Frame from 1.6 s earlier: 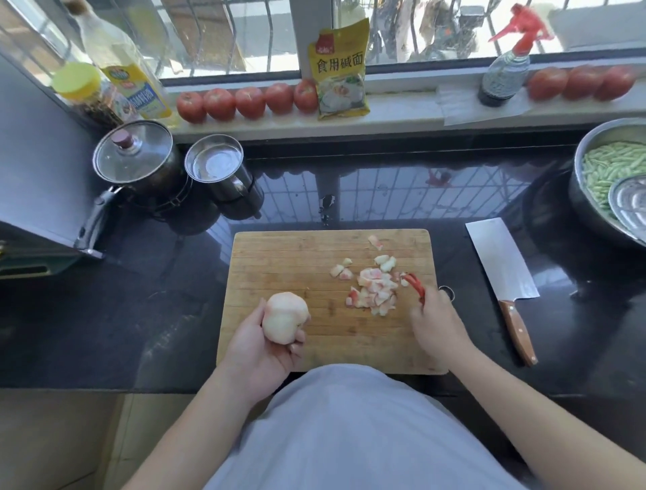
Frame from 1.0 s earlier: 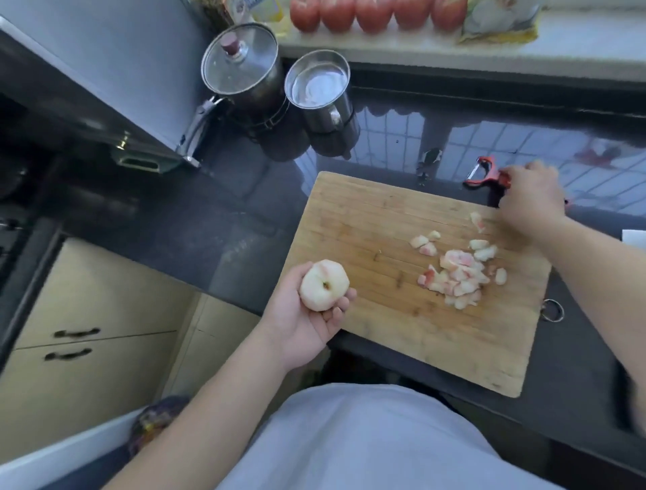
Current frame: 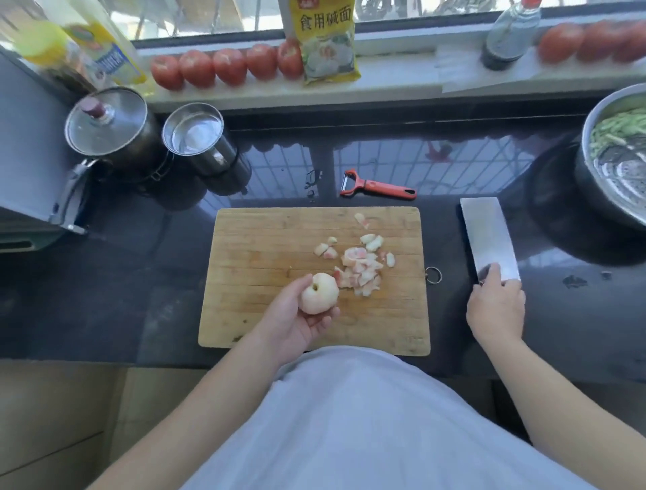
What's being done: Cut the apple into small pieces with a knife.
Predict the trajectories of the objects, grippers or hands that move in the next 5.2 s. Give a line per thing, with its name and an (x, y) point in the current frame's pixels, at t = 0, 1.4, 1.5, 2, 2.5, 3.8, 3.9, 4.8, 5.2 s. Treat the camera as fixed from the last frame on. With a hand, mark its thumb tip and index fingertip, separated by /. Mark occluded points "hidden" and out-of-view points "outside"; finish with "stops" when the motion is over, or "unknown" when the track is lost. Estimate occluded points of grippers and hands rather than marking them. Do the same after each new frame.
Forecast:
peeled apple: (319, 293) (285, 304) (285, 304) (282, 304) (268, 297) (249, 278) (257, 286) (237, 267) (240, 271)
cleaver with wooden handle: (493, 253) (265, 310) (267, 310) (255, 307) (225, 292) (206, 275) (211, 281) (186, 266) (183, 265)
left hand: (314, 280)/(333, 290) (284, 303)/(278, 309) (284, 303)/(278, 309) (281, 300)/(276, 308) (273, 303)/(261, 300) (255, 289)/(240, 282) (265, 295)/(250, 290) (235, 274)/(230, 268) (246, 280)/(232, 272)
right hand: (483, 291)/(487, 284) (334, 350)/(338, 354) (327, 337)/(339, 349) (317, 330)/(323, 338) (302, 322)/(286, 313) (285, 294)/(270, 290) (292, 294)/(277, 290) (265, 285)/(251, 273) (263, 277)/(248, 275)

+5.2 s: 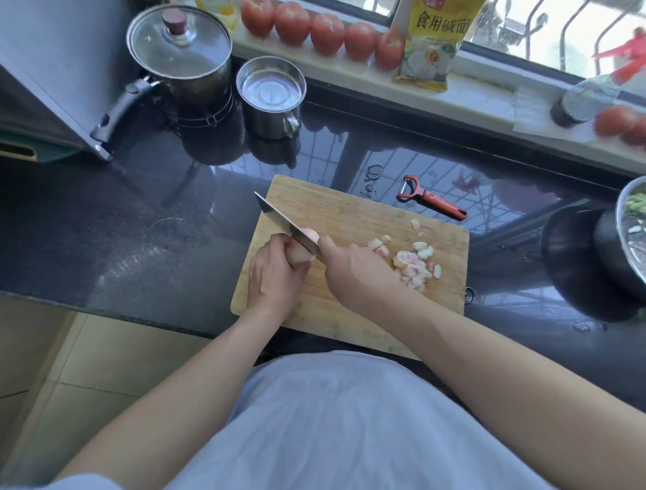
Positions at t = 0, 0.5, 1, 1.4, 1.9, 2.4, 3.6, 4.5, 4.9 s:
peeled apple: (302, 248) (312, 271) (305, 266) (305, 264) (305, 265) (302, 253) (325, 258) (350, 285) (352, 284)
cleaver with wooden handle: (292, 228) (299, 242) (296, 232) (307, 245) (316, 250) (301, 245) (377, 229) (393, 245) (395, 246)
left hand: (308, 258)/(291, 247) (312, 278)/(302, 270) (299, 259)/(296, 259) (296, 255)/(294, 255) (297, 257)/(295, 258) (285, 245)/(289, 253) (329, 275)/(321, 246) (363, 301)/(345, 276) (367, 297)/(341, 281)
right hand: (341, 261)/(329, 255) (344, 274)/(338, 269) (332, 263)/(332, 261) (347, 282)/(342, 279) (350, 285)/(347, 284) (339, 292)/(333, 289) (385, 263)/(378, 262) (395, 276)/(390, 270) (397, 276)/(393, 272)

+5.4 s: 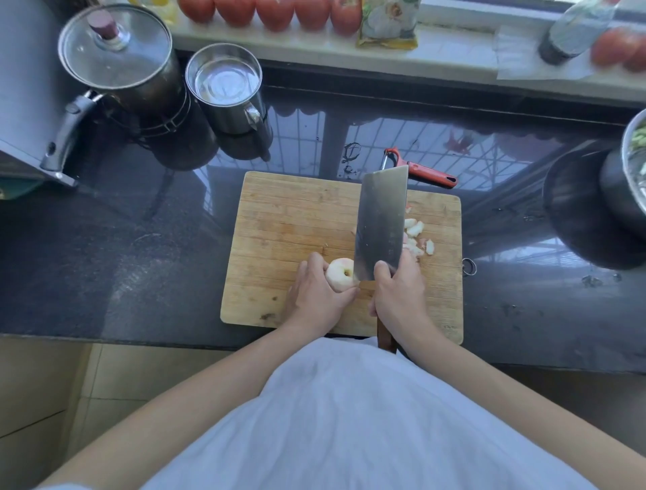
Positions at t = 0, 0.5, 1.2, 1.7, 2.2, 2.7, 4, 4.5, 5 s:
peeled apple: (342, 275) (342, 275) (333, 277) (333, 278) (331, 277) (337, 269) (362, 265) (352, 277) (353, 274)
cleaver with wooden handle: (381, 232) (380, 231) (366, 235) (366, 237) (362, 236) (400, 230) (438, 244) (392, 238) (388, 230)
left hand: (359, 286)/(328, 275) (361, 285)/(329, 274) (349, 293)/(334, 272) (344, 294)/(330, 262) (341, 294)/(328, 260) (327, 276)/(327, 248) (362, 278)/(366, 245) (353, 284)/(352, 261) (350, 275)/(347, 251)
right hand: (383, 262)/(379, 260) (383, 261)/(381, 262) (374, 266)/(371, 267) (372, 266)/(368, 265) (367, 266)/(364, 264) (403, 258)/(398, 249) (444, 276)/(439, 276) (401, 267)/(393, 260) (396, 260)/(390, 262)

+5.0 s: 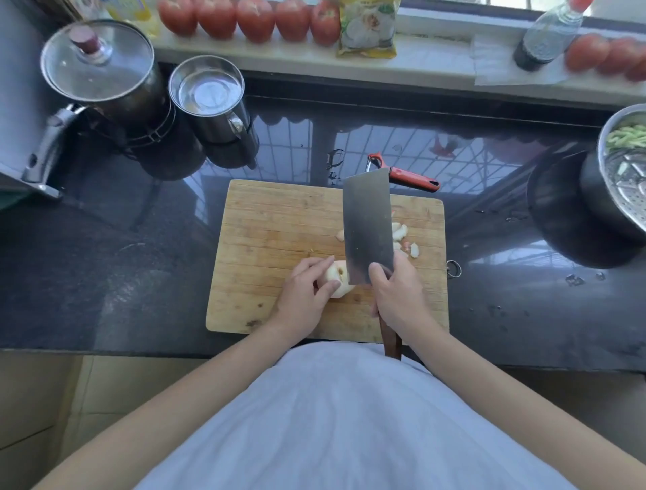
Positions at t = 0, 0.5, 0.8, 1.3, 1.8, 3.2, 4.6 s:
peeled apple: (337, 279) (338, 279) (338, 277) (338, 279) (338, 283) (343, 282) (303, 245)
cleaver with wooden handle: (368, 234) (367, 229) (366, 227) (364, 228) (358, 232) (399, 237) (434, 245)
left hand: (333, 279)/(331, 256) (336, 282)/(330, 263) (339, 278)/(331, 267) (339, 282)/(332, 273) (337, 288)/(332, 271) (342, 292)/(339, 271) (307, 257)/(306, 232)
right hand: (378, 264)/(372, 265) (377, 261)/(369, 255) (367, 261)/(369, 268) (361, 261)/(365, 261) (364, 266)/(364, 268) (402, 264)/(394, 255) (441, 286)/(453, 302)

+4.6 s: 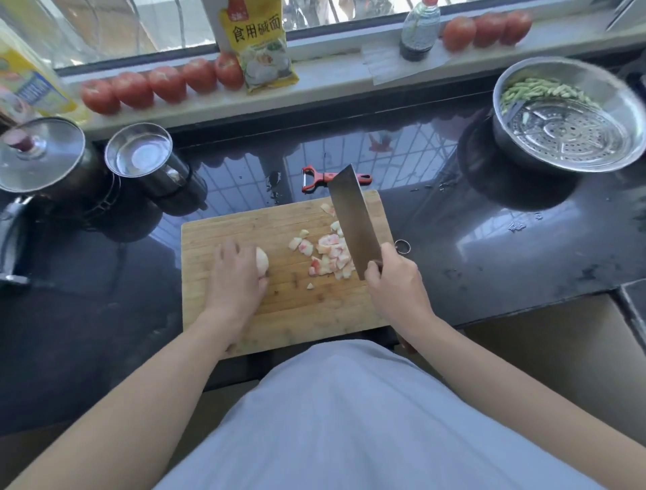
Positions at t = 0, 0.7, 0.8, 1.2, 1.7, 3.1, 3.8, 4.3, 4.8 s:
peeled apple: (253, 263) (189, 331) (189, 333) (215, 311) (255, 306) (263, 270) (284, 289) (288, 294) (303, 292)
cleaver with wooden handle: (357, 228) (278, 276) (312, 262) (329, 243) (343, 249) (369, 235) (342, 246) (340, 251) (315, 275)
left hand: (260, 272)/(254, 250) (209, 332)/(182, 308) (209, 334)/(181, 311) (235, 325)/(205, 289) (260, 314)/(251, 286) (248, 249)/(286, 267) (293, 304)/(283, 279) (298, 303)/(283, 284) (309, 291)/(290, 284)
right hand: (377, 263)/(385, 272) (309, 303)/(304, 305) (333, 292)/(329, 284) (347, 278)/(350, 291) (366, 275)/(377, 286) (392, 266)/(386, 276) (365, 279)/(376, 301) (365, 284)/(377, 305) (351, 302)/(369, 318)

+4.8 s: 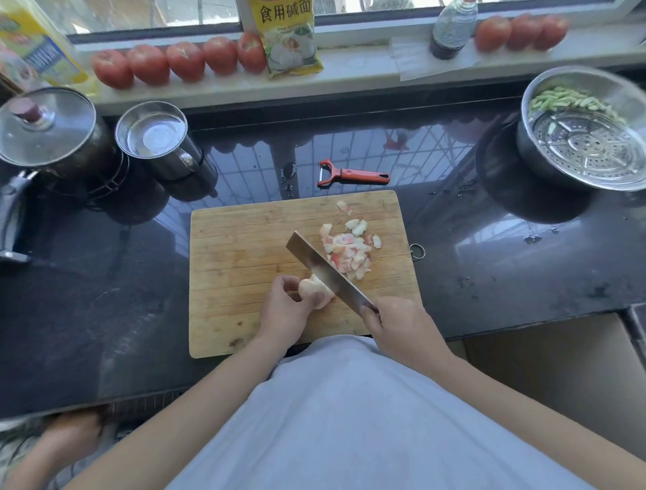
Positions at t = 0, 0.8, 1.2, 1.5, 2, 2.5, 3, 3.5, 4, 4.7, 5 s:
peeled apple: (316, 291) (317, 288) (315, 287) (312, 290) (312, 287) (297, 269) (297, 268) (295, 263) (292, 260) (303, 284) (302, 284)
cleaver with wooden handle: (332, 276) (326, 281) (318, 278) (318, 273) (319, 266) (289, 246) (294, 258) (288, 250) (280, 243) (288, 267) (296, 271)
left hand: (322, 291)/(303, 282) (323, 285)/(302, 284) (317, 286)/(302, 285) (312, 282)/(301, 281) (320, 291)/(302, 283) (285, 265)/(286, 262) (287, 257)/(282, 264) (286, 250)/(279, 258) (281, 248)/(276, 256) (293, 276)/(287, 283) (294, 273)/(287, 281)
right hand: (367, 306)/(386, 325) (364, 309)/(377, 326) (353, 309)/(363, 321) (352, 301)/(362, 311) (357, 294)/(354, 290) (326, 277)/(323, 276) (339, 297)/(327, 291) (335, 291)/(312, 263) (327, 284)/(309, 267) (340, 313)/(323, 292) (343, 314)/(327, 295)

